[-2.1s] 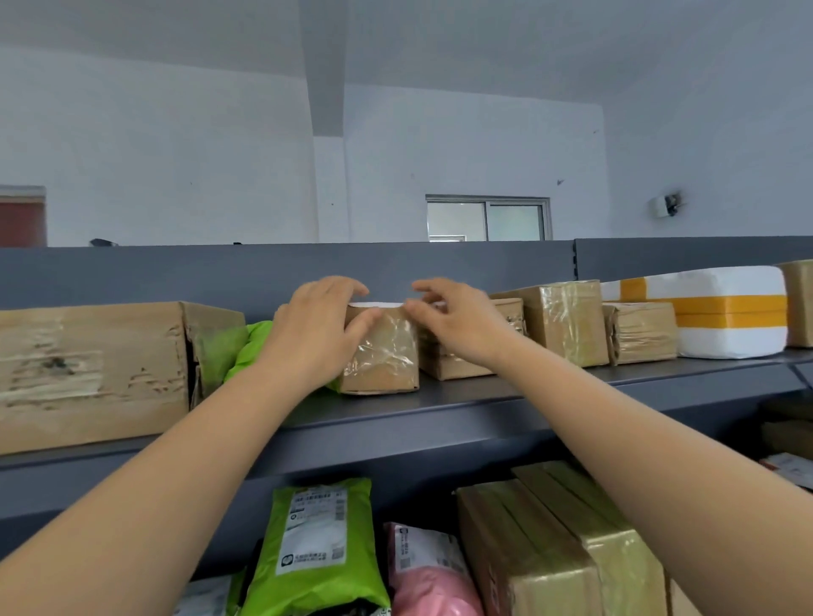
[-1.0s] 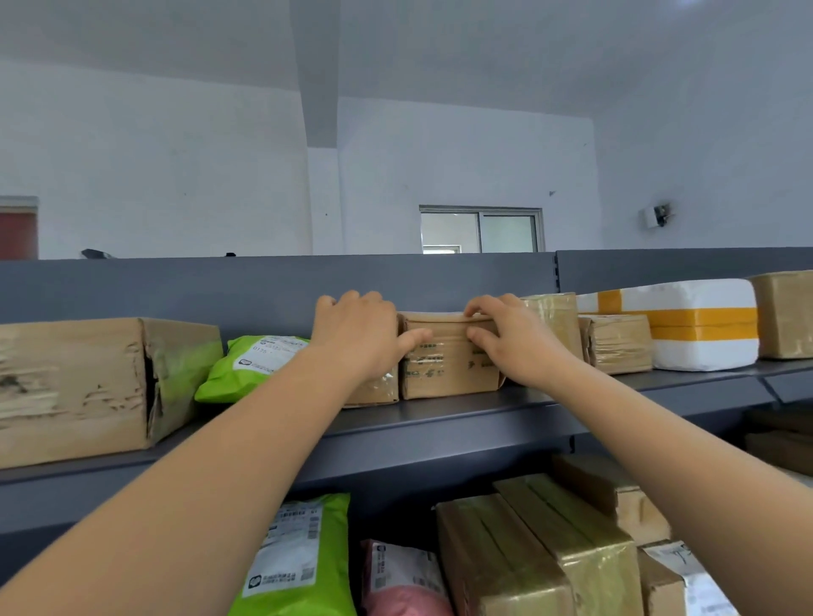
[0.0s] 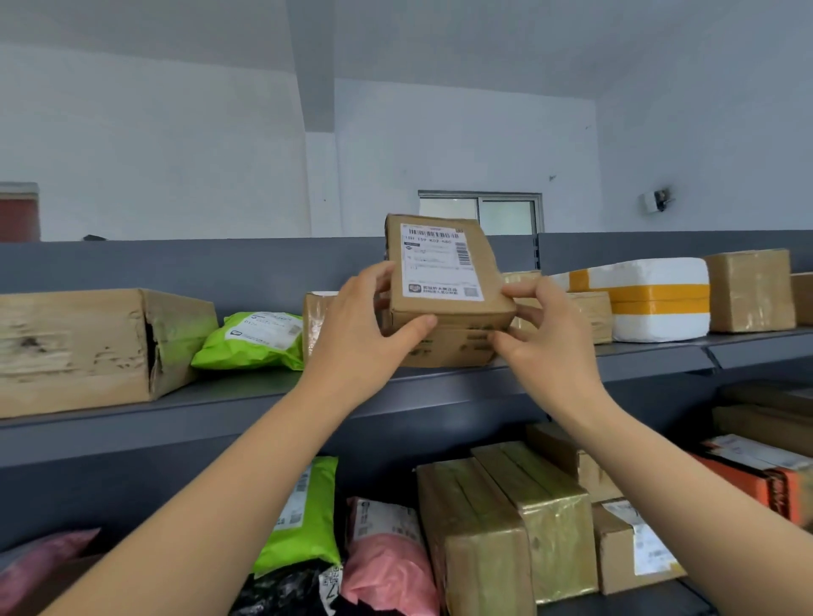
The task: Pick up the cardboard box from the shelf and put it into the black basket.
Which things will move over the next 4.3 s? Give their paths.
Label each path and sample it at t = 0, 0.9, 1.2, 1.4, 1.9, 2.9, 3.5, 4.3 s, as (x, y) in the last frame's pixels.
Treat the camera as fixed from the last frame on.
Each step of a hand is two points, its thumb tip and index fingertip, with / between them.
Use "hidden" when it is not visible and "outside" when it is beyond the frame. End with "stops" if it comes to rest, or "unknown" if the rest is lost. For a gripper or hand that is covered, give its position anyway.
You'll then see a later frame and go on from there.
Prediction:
cardboard box with printed markings and clear tape: (445, 290) (435, 321) (430, 326) (412, 326) stops
taped cardboard box with large red-marked label: (521, 287) (521, 287) (521, 287) (497, 314) (497, 286) (629, 241) (569, 249) (792, 272)
left hand: (434, 318)/(403, 259) (415, 308)/(389, 277) (427, 303)/(408, 291) (410, 304)/(391, 294) (411, 307)/(393, 294) (638, 237)/(542, 245) (559, 252)/(516, 248) (782, 308)/(701, 256)
right hand: (490, 328)/(502, 288) (451, 312)/(470, 269) (492, 281)/(521, 239) (476, 297)/(505, 263) (496, 314)/(538, 270) (596, 352)/(633, 249) (624, 337)/(641, 260) outside

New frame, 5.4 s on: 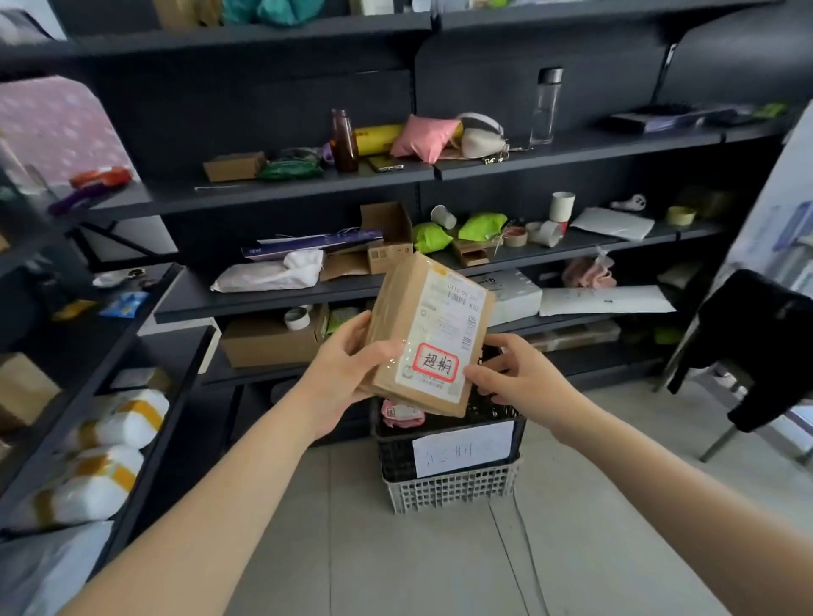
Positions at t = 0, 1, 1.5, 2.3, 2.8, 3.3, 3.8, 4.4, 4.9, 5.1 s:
taped cardboard box with large red-marked label: (428, 334) (411, 324) (404, 409) (401, 422) (395, 382) hidden hidden hidden hidden hidden
left hand: (405, 348)/(385, 309) (383, 317)/(380, 312) (373, 396)/(373, 385) (374, 398)/(369, 384) (350, 347)/(349, 338) (95, 282)/(86, 263) unknown
right hand: (460, 366)/(475, 335) (424, 328)/(436, 335) (412, 407)/(419, 418) (411, 422)/(416, 421) (393, 356)/(397, 353) (187, 240)/(175, 221) unknown

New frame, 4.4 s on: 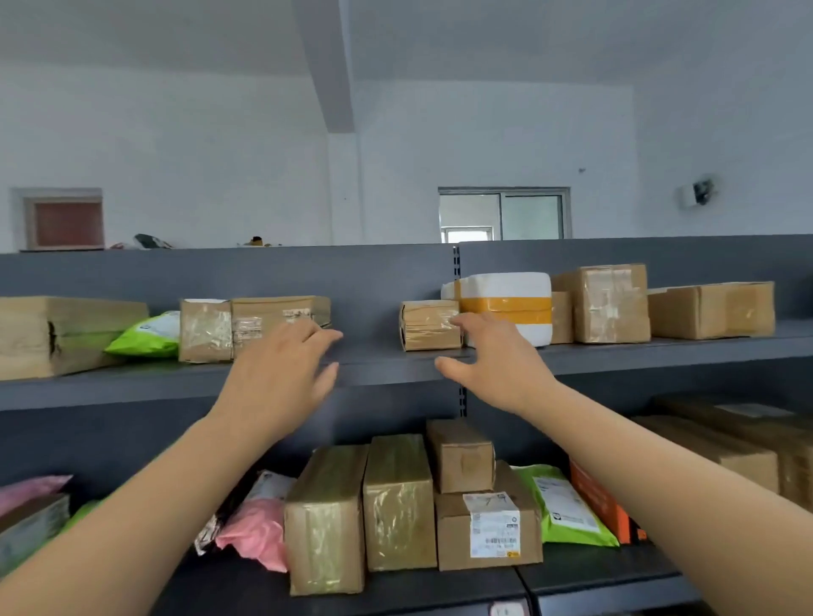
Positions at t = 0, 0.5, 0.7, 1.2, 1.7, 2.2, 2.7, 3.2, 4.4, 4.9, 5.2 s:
small wrinkled cardboard box: (429, 325) (429, 325) (405, 321) (381, 295) (374, 298) (372, 326) (364, 325) stops
white foam box with yellow tape: (503, 306) (503, 306) (503, 306) (503, 306) (503, 306) (503, 306) (480, 298) (473, 261) (458, 313) (447, 317) (448, 317)
small flat cardboard box with white label: (561, 318) (561, 318) (561, 318) (561, 318) (561, 318) (561, 318) (561, 318) (561, 318) (561, 318) (534, 315) (529, 315)
left hand: (328, 374)/(332, 342) (324, 310)/(306, 275) (319, 315)/(300, 292) (341, 306)/(329, 280) (382, 308)/(374, 281) (360, 309)/(369, 296) (371, 315)/(373, 292) (480, 305)/(461, 266) (469, 301)/(462, 267) (474, 298)/(455, 276) (478, 297)/(458, 275)
right hand: (434, 354)/(445, 312) (387, 318)/(411, 283) (385, 321)/(414, 298) (384, 328)/(406, 304) (376, 320)/(406, 289) (440, 279)/(454, 239) (465, 298)/(505, 266) (470, 331)/(496, 285) (495, 297)/(522, 254) (523, 300)/(544, 285) (524, 306)/(534, 291)

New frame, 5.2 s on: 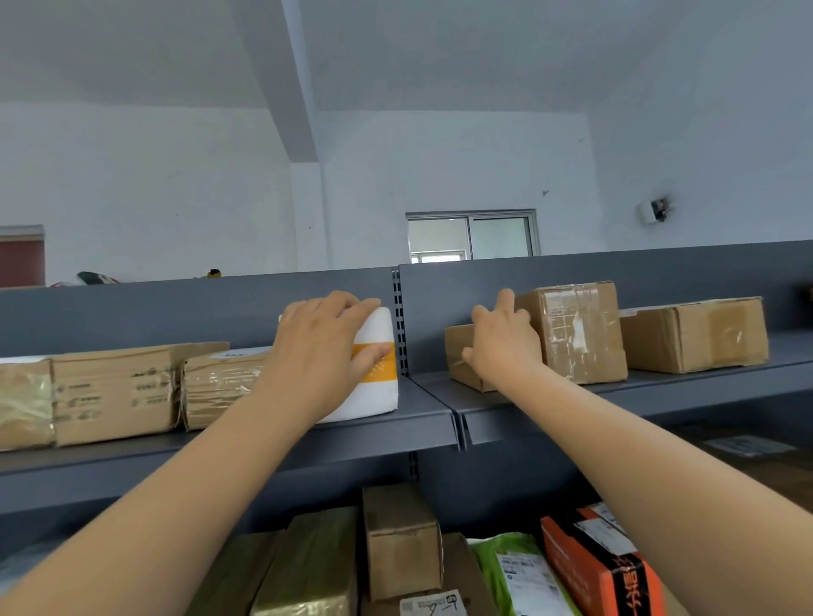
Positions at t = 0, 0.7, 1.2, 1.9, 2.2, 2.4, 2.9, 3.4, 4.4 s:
white foam box with yellow tape: (365, 365) (326, 363) stops
small flat cardboard box with white label: (473, 356) (461, 374) (439, 357) (454, 375) (496, 367) (486, 370) (470, 371) (452, 373) (452, 373)
tall cardboard box with small red-marked label: (573, 334) (573, 334) (573, 334) (573, 334) (573, 334) (577, 335) (581, 315) (618, 313) (737, 337)
left hand: (390, 340)/(372, 309) (418, 374)/(422, 342) (412, 388)/(418, 349) (434, 351)/(447, 321) (511, 364)/(493, 332) (502, 366)/(479, 348) (539, 298)/(507, 280) (603, 308)/(591, 273) outside/(662, 343)
right hand: (466, 343)/(479, 323) (441, 360)/(511, 293) (445, 435)/(523, 332) (450, 387)/(466, 339) (552, 309)/(575, 250) (534, 318)/(568, 268) (569, 349)/(601, 267) (621, 383)/(709, 259) (810, 487)/outside

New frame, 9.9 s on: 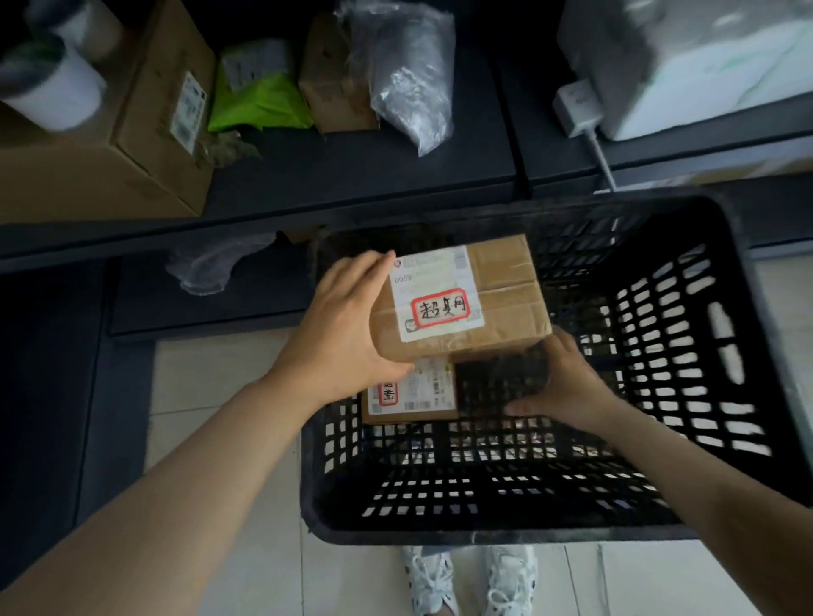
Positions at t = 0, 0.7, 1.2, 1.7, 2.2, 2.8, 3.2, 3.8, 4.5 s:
tall cardboard box with small red-marked label: (459, 300) (443, 432) (409, 424) (526, 328) (491, 332) hidden hidden hidden hidden
left hand: (417, 367)/(390, 243) (387, 398)/(357, 323) (354, 424)/(331, 353) (387, 382)/(372, 330) (364, 383)/(355, 323) unknown
right hand: (504, 415)/(533, 315) (496, 468)/(458, 357) (458, 468)/(424, 366) (498, 367)/(577, 321) (478, 381)/(518, 319) unknown

